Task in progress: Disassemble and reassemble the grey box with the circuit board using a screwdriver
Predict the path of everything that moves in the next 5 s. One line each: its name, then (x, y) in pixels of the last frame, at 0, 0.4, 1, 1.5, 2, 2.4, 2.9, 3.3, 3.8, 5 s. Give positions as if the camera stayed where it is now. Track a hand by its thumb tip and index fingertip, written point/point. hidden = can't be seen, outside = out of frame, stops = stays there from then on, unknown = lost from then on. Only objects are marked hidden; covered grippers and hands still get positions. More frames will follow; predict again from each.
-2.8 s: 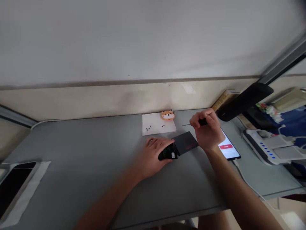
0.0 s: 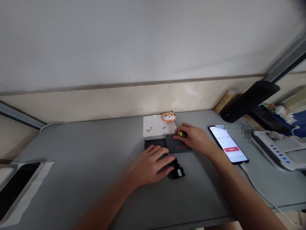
left hand: (171, 165)/(173, 159) (139, 139)/(141, 143) (139, 141)/(139, 146) (137, 141)/(137, 146) (137, 140)/(136, 146) (138, 141)/(139, 147) (139, 142)/(139, 147) (137, 142)/(138, 147) (138, 141)/(140, 146) (137, 145)/(138, 152)
right hand: (175, 136)/(175, 136) (176, 135)/(176, 136) (174, 138)/(174, 137) (174, 137)/(174, 136) (174, 136)/(173, 136) (174, 150)/(172, 138) (176, 149)/(173, 139) (176, 149)/(172, 139) (176, 149)/(172, 138) (178, 153)/(172, 138)

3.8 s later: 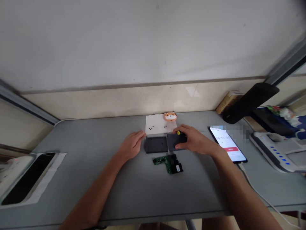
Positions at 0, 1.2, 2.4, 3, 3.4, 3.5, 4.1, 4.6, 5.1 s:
left hand: (140, 138)/(142, 142) (139, 141)/(140, 147) (147, 139)/(151, 139) (144, 139)/(150, 139) (144, 139)/(148, 140) stops

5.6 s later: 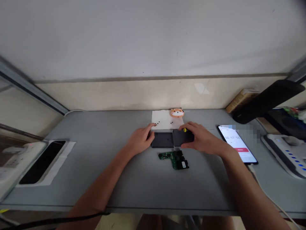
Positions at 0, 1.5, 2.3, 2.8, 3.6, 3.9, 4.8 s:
black and yellow screwdriver: (186, 130) (186, 167) (177, 139) (175, 141) (175, 142) (183, 136) (194, 120)
green circuit board: (177, 159) (176, 161) (167, 138) (165, 138) (165, 139) (167, 140) (168, 141)
left hand: (152, 132)/(156, 127) (147, 132)/(150, 132) (148, 135)/(151, 136) (149, 137)/(151, 137) (150, 136)/(152, 137) (158, 136)/(161, 131) (169, 146)/(172, 133)
right hand: (181, 145)/(178, 133) (180, 172)/(176, 165) (172, 144)/(170, 139) (169, 145)/(168, 140) (171, 148)/(168, 141) (178, 147)/(173, 132) (192, 112)/(190, 119)

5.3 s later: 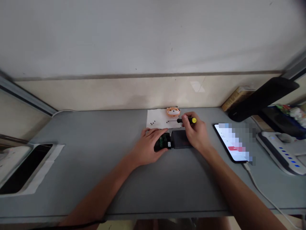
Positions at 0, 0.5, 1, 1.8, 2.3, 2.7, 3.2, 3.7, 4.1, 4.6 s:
black and yellow screwdriver: (184, 120) (193, 119) (193, 124) (187, 127) (183, 126) (182, 126) (180, 128) (176, 122) (180, 120) (180, 119)
small black screw: (168, 121) (170, 122) (168, 130) (164, 138) hidden hidden hidden hidden hidden hidden
left hand: (164, 147)/(168, 130) (164, 146)/(167, 133) (163, 145)/(164, 138) (162, 137)/(163, 139) (165, 145)/(166, 131) (166, 146)/(167, 132) (165, 146)/(168, 134) (166, 146)/(165, 140) stops
right hand: (182, 114)/(181, 119) (197, 108)/(191, 118) (195, 109)/(191, 122) (189, 113)/(186, 123) (182, 119)/(184, 123) (180, 120)/(182, 123) (177, 121)/(180, 124) (168, 118)/(174, 123) (183, 107)/(173, 111) (187, 106)/(176, 114)

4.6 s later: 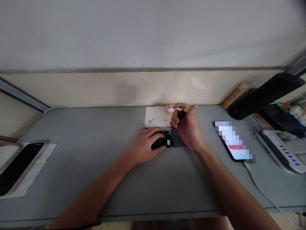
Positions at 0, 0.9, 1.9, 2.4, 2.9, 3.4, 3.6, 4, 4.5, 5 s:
right hand: (189, 102)/(176, 111) (192, 101)/(180, 113) (192, 101)/(181, 112) (193, 102)/(182, 116) (187, 106)/(187, 117) (187, 103)/(182, 116) (189, 100)/(179, 110) (189, 101)/(181, 114) stops

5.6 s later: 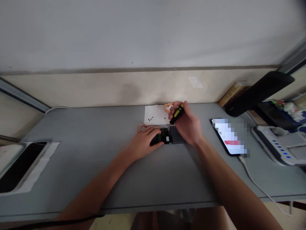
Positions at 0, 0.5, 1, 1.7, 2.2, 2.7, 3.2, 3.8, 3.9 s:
black and yellow screwdriver: (176, 116) (175, 116) (176, 115) (178, 110) (174, 112) (174, 113) (167, 117) (165, 118) (164, 118)
small black screw: (164, 118) (164, 118) (164, 118) (159, 121) (152, 126) (151, 128) (150, 130) stops
left hand: (163, 141)/(161, 135) (162, 140)/(163, 136) (163, 141)/(163, 136) (152, 127)/(155, 125) (152, 127)/(154, 127) (150, 128)/(152, 123) (145, 128)/(150, 130) stops
right hand: (187, 99)/(176, 108) (184, 101)/(175, 110) (178, 106)/(175, 110) (186, 101)/(180, 107) (183, 103)/(175, 109) (181, 103)/(174, 109) (172, 109)/(167, 113) (169, 111)/(166, 114) (167, 111)/(165, 114)

